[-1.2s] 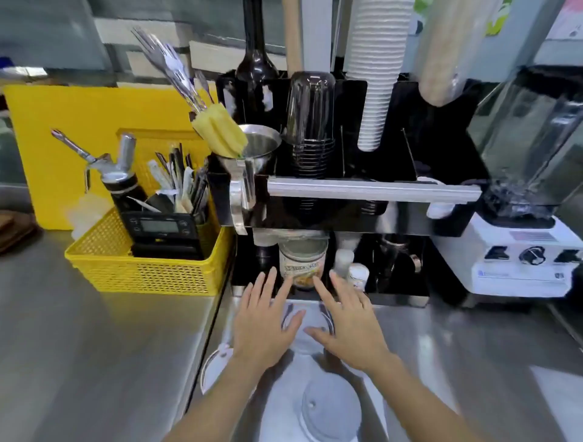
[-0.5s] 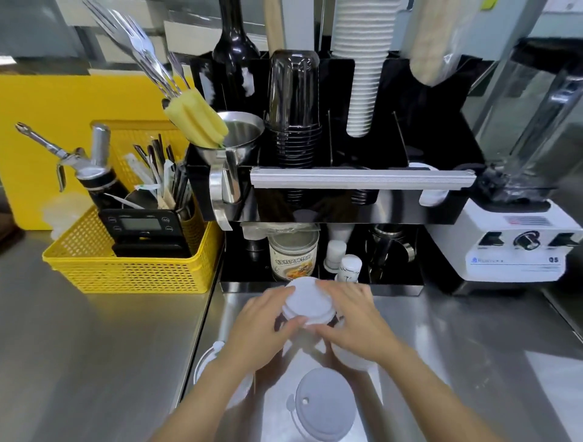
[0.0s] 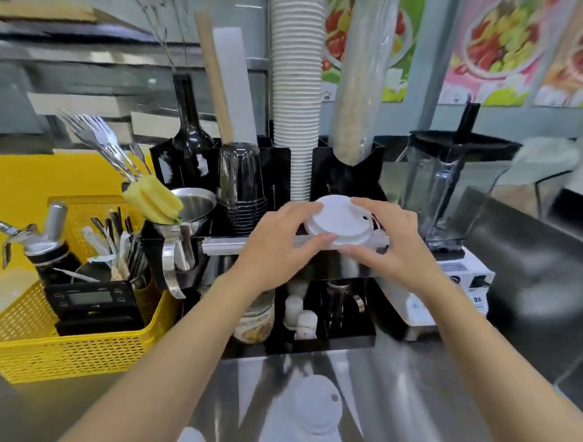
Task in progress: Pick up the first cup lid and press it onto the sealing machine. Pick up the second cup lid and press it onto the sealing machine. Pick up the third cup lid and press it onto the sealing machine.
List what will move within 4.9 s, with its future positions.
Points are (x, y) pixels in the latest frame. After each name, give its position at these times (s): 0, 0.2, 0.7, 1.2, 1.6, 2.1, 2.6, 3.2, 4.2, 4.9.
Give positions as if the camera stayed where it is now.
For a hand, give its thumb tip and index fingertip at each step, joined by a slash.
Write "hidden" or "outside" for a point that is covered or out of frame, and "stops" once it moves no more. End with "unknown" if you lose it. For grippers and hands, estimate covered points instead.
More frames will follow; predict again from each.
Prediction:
white plastic cup lid: (340, 220) (360, 198) (364, 216) (358, 228) (359, 231) (359, 231) (359, 231) hidden hidden hidden
white plastic cup lid: (315, 403) (315, 403) (315, 403) (315, 403) (315, 403) (315, 402) (331, 353) (374, 206) (360, 226) (360, 231)
left hand: (336, 234)/(324, 205) (355, 207)/(345, 186) (358, 223)/(350, 219) (353, 217)/(351, 228) (342, 278)/(339, 255) (312, 415)/(304, 366) (328, 374)/(321, 326) (360, 215)/(364, 197) (371, 248)/(347, 239) outside/(283, 376)
right hand: (340, 248)/(345, 201) (356, 218)/(363, 183) (364, 229)/(362, 211) (363, 227)/(367, 233) (356, 280)/(362, 254) (315, 421)/(321, 369) (332, 376)/(339, 333) (371, 221)/(382, 186) (362, 221)/(372, 237) outside/(298, 377)

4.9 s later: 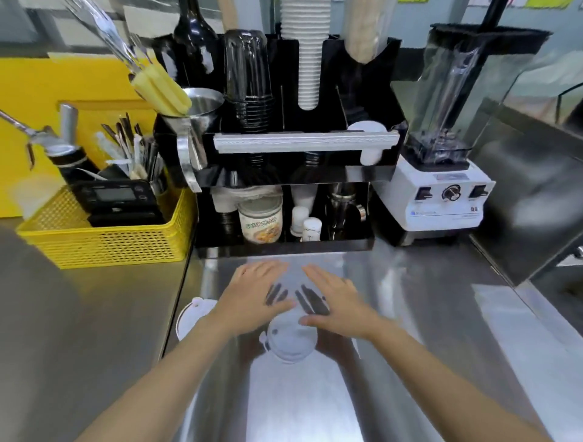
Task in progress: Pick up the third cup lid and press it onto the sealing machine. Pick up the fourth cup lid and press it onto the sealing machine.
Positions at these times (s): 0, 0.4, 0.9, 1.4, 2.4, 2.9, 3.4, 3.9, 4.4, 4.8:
white plastic cup lid: (291, 334) (291, 337) (334, 210) (378, 98) (368, 121) stops
white plastic cup lid: (196, 319) (196, 319) (196, 319) (196, 319) (196, 319) (196, 319) (196, 319) (195, 320) (244, 234) (340, 136)
left hand: (302, 303)/(291, 259) (296, 359)/(291, 316) (325, 225)/(325, 187) (366, 111)/(370, 83) (375, 141)/(367, 127) (298, 187)/(293, 152) (210, 303)/(198, 266) (205, 338)/(194, 297) (247, 251)/(238, 221) (338, 154)/(334, 128)
right hand: (298, 317)/(303, 260) (289, 352)/(293, 310) (331, 224)/(342, 189) (368, 107)/(383, 76) (361, 124)/(368, 127) (295, 184)/(297, 140) (218, 316)/(217, 266) (204, 336)/(201, 296) (245, 250)/(247, 210) (335, 154)/(340, 118)

